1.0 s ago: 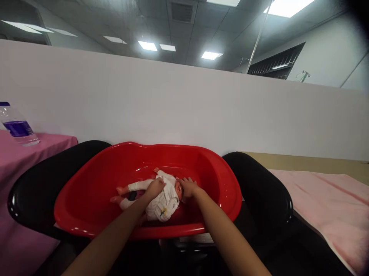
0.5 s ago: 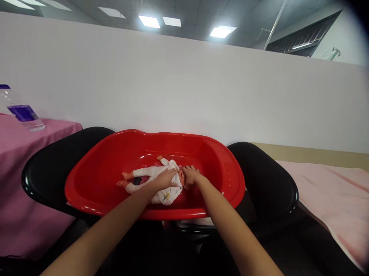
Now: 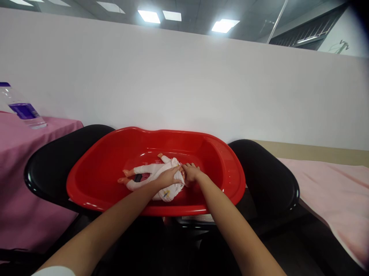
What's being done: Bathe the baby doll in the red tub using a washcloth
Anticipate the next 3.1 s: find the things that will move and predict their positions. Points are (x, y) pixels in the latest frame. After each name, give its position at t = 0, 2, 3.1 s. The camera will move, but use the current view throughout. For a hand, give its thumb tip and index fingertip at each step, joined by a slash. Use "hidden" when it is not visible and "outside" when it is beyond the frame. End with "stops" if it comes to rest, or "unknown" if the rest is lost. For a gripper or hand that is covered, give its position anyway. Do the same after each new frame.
white patterned washcloth: (169, 188) hidden (150, 168)

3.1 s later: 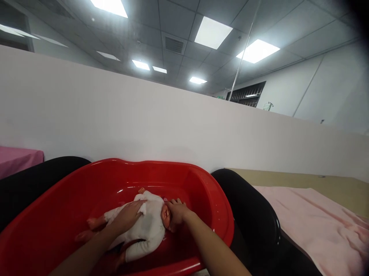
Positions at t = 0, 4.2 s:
left hand: (141, 213)/(149, 204) (152, 227)/(160, 210)

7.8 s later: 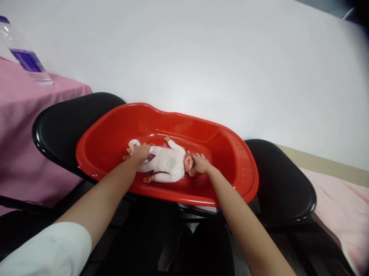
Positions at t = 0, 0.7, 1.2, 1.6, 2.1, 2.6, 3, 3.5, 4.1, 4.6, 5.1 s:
white patterned washcloth: (136, 146) (155, 152) (149, 150) (144, 148) (140, 147) (152, 152) (155, 153) (147, 149) (138, 146) (137, 146) (149, 150)
left hand: (151, 153)/(150, 148) (174, 159)/(178, 147) (166, 157)/(166, 148) (159, 152)/(159, 146) (154, 154)/(151, 146) (173, 155)/(177, 151) (173, 165)/(178, 154) (162, 155)/(164, 147) (152, 148)/(148, 147) (152, 145)/(151, 145) (172, 153)/(177, 151)

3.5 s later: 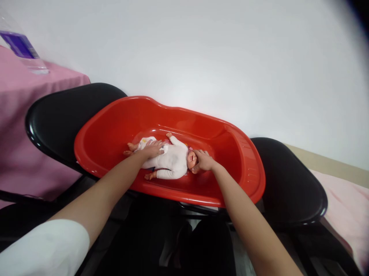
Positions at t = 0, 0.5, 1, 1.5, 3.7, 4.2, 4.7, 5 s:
white patterned washcloth: (148, 144) (138, 142) (138, 141) (151, 146) hidden (149, 145) stops
left hand: (164, 151)/(165, 143) (153, 144)/(149, 142) (153, 141)/(152, 141) (174, 149)/(179, 147) unknown

